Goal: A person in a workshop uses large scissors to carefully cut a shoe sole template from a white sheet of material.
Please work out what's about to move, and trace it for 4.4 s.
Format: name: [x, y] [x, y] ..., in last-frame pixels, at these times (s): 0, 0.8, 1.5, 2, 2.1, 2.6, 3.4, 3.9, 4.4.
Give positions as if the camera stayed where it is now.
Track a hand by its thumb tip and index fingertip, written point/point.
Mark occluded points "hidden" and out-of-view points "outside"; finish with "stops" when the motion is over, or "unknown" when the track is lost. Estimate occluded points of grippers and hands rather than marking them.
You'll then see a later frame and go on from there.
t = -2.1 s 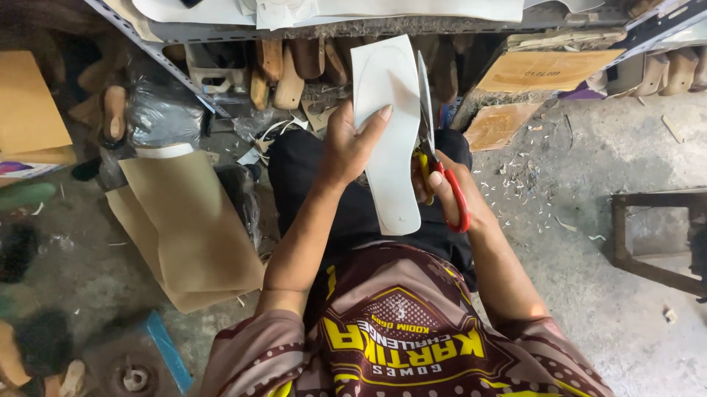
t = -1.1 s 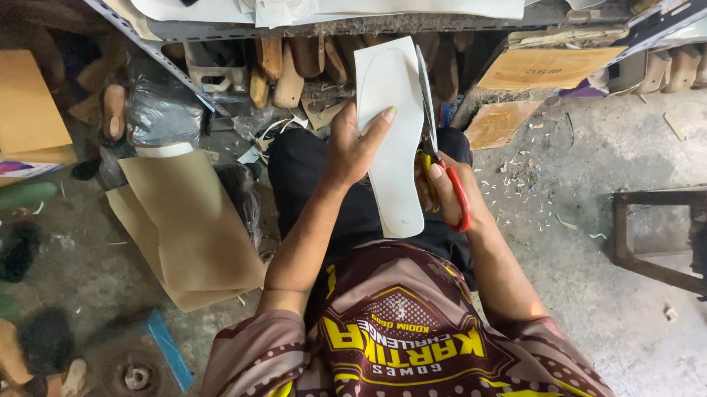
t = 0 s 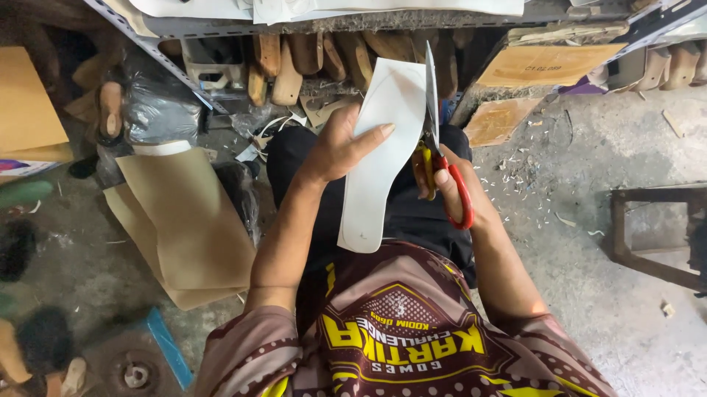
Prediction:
white shoe sole template: [380, 154] [362, 149] [363, 116] [352, 115] [351, 116] [351, 117] [339, 108] [335, 105] [345, 78]
left hand: [401, 122]/[389, 133] [374, 121]/[376, 126] [372, 117]/[364, 92] [401, 92]/[412, 88] [400, 98]/[411, 96] [398, 98]/[414, 104] [401, 100]/[410, 106] [401, 101]/[409, 110] [395, 83]/[400, 90]
right hand: [437, 173]/[416, 178] [437, 174]/[417, 183] [428, 167]/[404, 175] [436, 171]/[407, 164] [438, 171]/[407, 164] [439, 167]/[407, 169] [441, 171]/[412, 171] [438, 169]/[411, 173] [426, 177]/[402, 184]

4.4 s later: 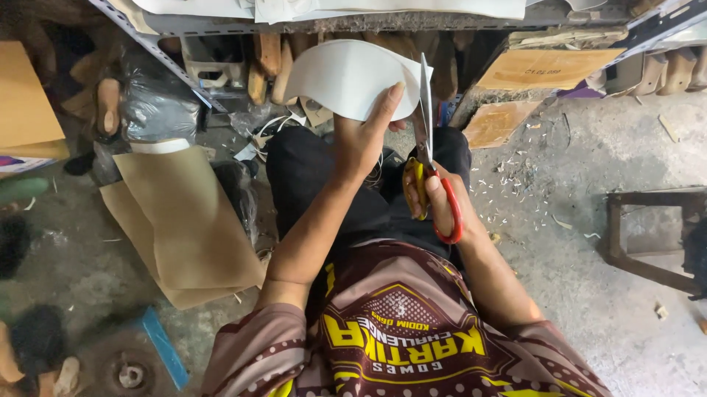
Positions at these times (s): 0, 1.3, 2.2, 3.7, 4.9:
white shoe sole template: [348, 77] [340, 60] [350, 66] [366, 66] [369, 74]
left hand: [399, 84]/[403, 90] [405, 106]/[403, 97] [370, 82]/[367, 70] [395, 97]/[397, 107] [395, 108]/[396, 113]
right hand: [428, 178]/[403, 185] [438, 185]/[412, 186] [435, 182]/[417, 195] [434, 186]/[413, 190] [430, 179]/[420, 196]

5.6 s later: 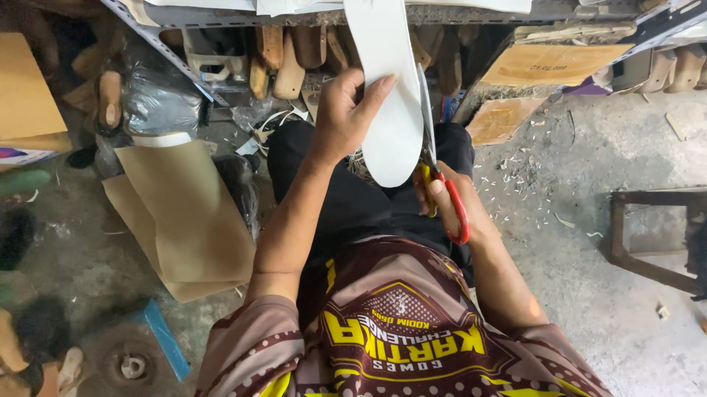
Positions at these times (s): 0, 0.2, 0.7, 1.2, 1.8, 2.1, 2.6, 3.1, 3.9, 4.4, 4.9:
large scissors with red and yellow handles: [433, 167] [434, 166] [437, 163] [437, 163] [439, 160] [439, 160] [443, 156] [439, 155] [441, 155] stops
white shoe sole template: [387, 77] [388, 78] [401, 97] [399, 99] [406, 113] [406, 112] [413, 124] [407, 125] [414, 132] [409, 142] [404, 146]
left hand: [391, 82]/[363, 108] [390, 81]/[364, 107] [400, 95]/[391, 119] [402, 97]/[390, 122] [399, 80]/[384, 106] [399, 79]/[381, 107] [408, 94]/[394, 123] [403, 88]/[394, 114] [415, 89]/[390, 118] [415, 96]/[412, 113] [418, 95]/[407, 119]
right hand: [432, 180]/[418, 188] [432, 177]/[419, 189] [432, 175]/[424, 194] [434, 172]/[425, 202] [436, 176]/[421, 193] [436, 173]/[424, 195] [439, 170]/[428, 184] [435, 169]/[427, 193] [440, 167]/[435, 183] [444, 171]/[427, 184] [445, 172]/[423, 184]

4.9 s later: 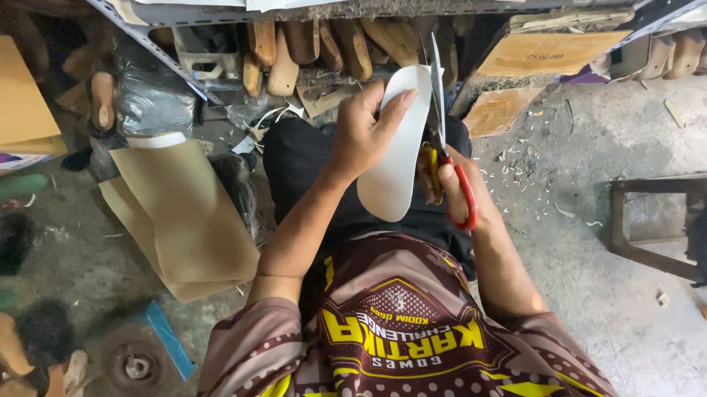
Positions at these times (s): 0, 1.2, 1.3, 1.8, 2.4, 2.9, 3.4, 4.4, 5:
large scissors with red and yellow handles: [441, 147] [446, 154] [445, 156] [444, 154] [447, 159] [448, 161] [471, 135] [504, 101] [468, 141]
white shoe sole template: [398, 141] [359, 154] [357, 154] [354, 154] [349, 156] [345, 156] [343, 157] [363, 105] [348, 95]
left hand: [411, 89]/[400, 114] [390, 108]/[380, 124] [386, 109]/[376, 127] [385, 111]/[375, 127] [384, 116]/[368, 132] [384, 121]/[368, 135] [380, 126]/[362, 137] [323, 99]/[312, 81] [365, 116]/[346, 100]
right hand: [440, 167]/[419, 179] [450, 173]/[437, 185] [449, 172]/[439, 186] [449, 174]/[436, 184] [449, 174]/[446, 189] [450, 176]/[457, 195] [459, 158]/[464, 177] [451, 122]/[467, 113] [425, 148]/[432, 145]

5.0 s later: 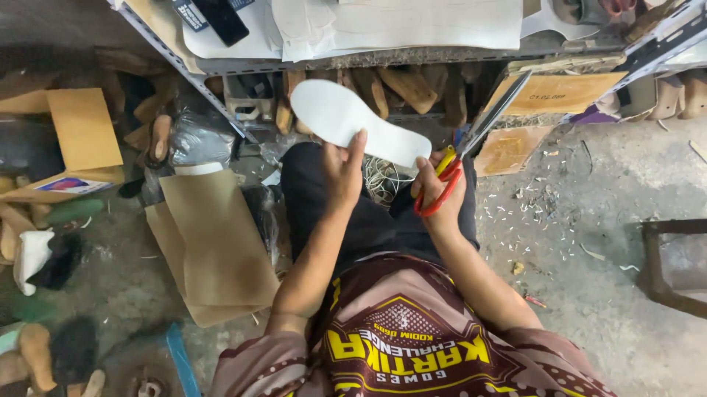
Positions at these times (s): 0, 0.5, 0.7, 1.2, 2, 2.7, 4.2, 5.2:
large scissors with red and yellow handles: [460, 154] [421, 154] [453, 148] [465, 152] [456, 151] [424, 148] [410, 171] [405, 154]
white shoe sole template: [360, 125] [374, 157] [355, 96] outside outside hidden hidden hidden
white sheet piece with traced sole outline: hidden hidden hidden hidden outside [348, 91] [283, 97] [317, 109]
left hand: [366, 129]/[352, 119] [376, 146]/[363, 126] [354, 80]/[340, 58] outside [299, 25]/[283, 29] [355, 118]/[351, 120] [334, 105]/[338, 94] [357, 113]/[374, 116]
right hand: [422, 161]/[429, 159] [405, 170]/[413, 164] [440, 162]/[439, 163] [447, 170]/[447, 165] [443, 168]/[439, 165] [406, 157]/[405, 172] [408, 184]/[396, 190] [404, 164]/[387, 177]

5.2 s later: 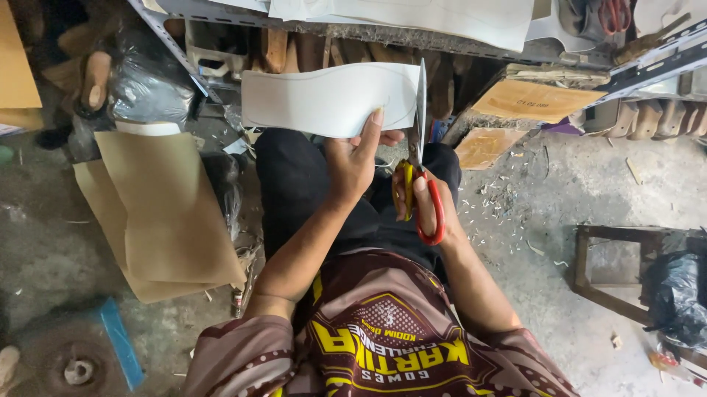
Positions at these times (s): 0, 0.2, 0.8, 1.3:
left hand: [377, 113]/[393, 118] [376, 114]/[390, 117] [382, 118]/[391, 129] [383, 121]/[392, 135]
right hand: [419, 176]/[392, 184] [419, 177]/[393, 186] [428, 179]/[399, 184] [430, 186]/[400, 184]

